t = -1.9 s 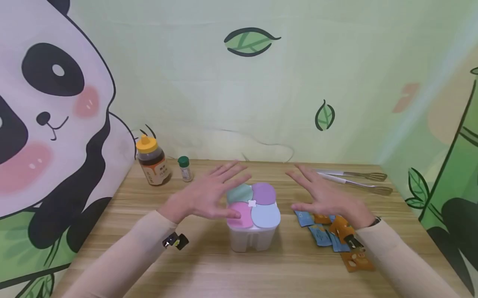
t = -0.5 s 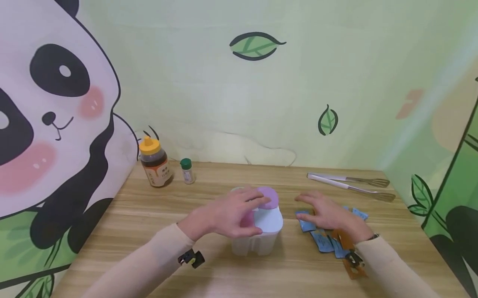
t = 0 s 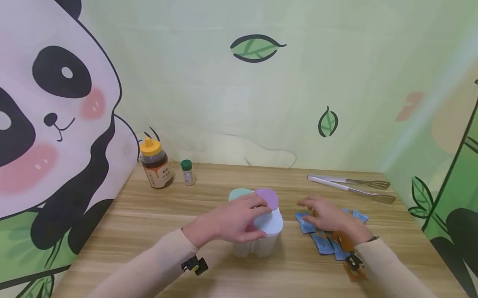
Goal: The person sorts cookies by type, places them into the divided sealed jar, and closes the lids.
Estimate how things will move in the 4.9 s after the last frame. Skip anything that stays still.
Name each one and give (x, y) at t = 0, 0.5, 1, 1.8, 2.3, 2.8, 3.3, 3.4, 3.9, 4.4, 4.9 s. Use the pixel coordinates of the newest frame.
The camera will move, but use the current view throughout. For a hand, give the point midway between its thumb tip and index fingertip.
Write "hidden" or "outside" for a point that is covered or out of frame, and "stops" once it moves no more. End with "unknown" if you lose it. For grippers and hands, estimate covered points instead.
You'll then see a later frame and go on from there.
light blue jar lid: (270, 222) (271, 223) (271, 222) (273, 223) (272, 213) (267, 207) (264, 203) stops
left hand: (264, 218) (263, 222) (264, 222) (261, 222) (260, 214) (259, 206) (257, 203) stops
right hand: (293, 206) (293, 209) (293, 212) (293, 215) (293, 216) (293, 216) (293, 216) (294, 215) (295, 212) stops

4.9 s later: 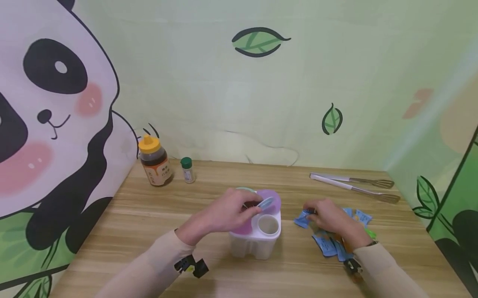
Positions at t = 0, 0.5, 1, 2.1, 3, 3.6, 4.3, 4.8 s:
blue cookie packet: (303, 219) (301, 215) (302, 208) (302, 210) (291, 211) (282, 213) (274, 218) (269, 222)
right hand: (297, 209) (296, 206) (298, 202) (300, 202) (289, 203) (281, 205) (275, 210) (268, 216)

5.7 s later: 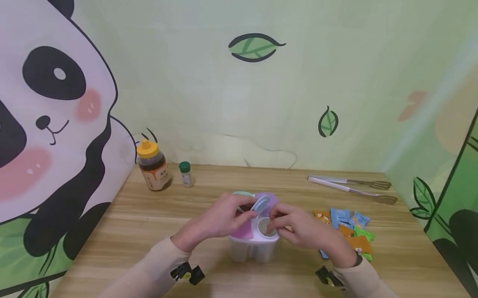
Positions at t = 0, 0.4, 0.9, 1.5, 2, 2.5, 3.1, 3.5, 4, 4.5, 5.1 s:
right hand: (268, 223) (271, 219) (281, 214) (292, 214) (299, 215) (303, 216) (308, 221) (309, 226) (309, 231) (309, 235) (310, 237)

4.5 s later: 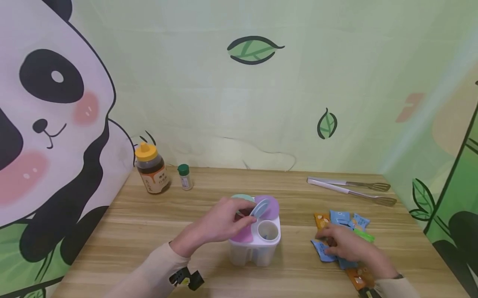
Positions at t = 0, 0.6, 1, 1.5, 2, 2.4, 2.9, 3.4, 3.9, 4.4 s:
blue cookie packet: (323, 251) (324, 252) (324, 250) (323, 247) (322, 245) (320, 244) (314, 240) (311, 237) (308, 235) (304, 231)
right hand: (309, 237) (310, 240) (310, 238) (310, 236) (311, 232) (309, 231) (306, 227) (305, 224) (303, 221) (299, 218)

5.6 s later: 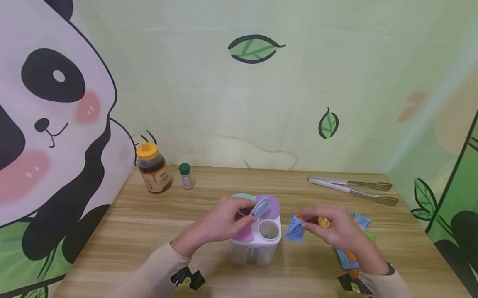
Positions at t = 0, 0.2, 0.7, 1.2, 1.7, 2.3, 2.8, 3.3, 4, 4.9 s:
blue cookie packet: (296, 229) (294, 229) (285, 227) (276, 227) (272, 225) (267, 228) hidden hidden hidden hidden
right hand: (293, 216) (292, 216) (282, 214) (275, 212) (270, 212) (265, 222) (272, 224) (274, 222) (285, 214) (299, 204)

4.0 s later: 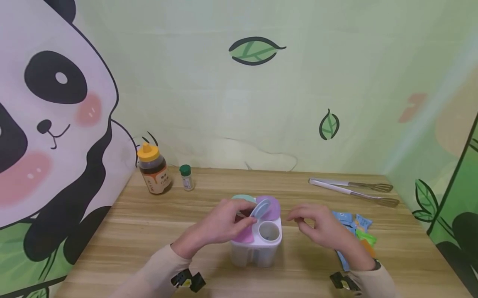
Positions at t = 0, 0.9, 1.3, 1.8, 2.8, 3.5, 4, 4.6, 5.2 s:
blue cookie packet: (344, 220) (344, 220) (344, 220) (344, 220) (344, 220) (339, 223) (338, 223) (340, 229) (340, 229)
right hand: (285, 215) (300, 205) (306, 202) (311, 200) (323, 202) (328, 212) (331, 221) stops

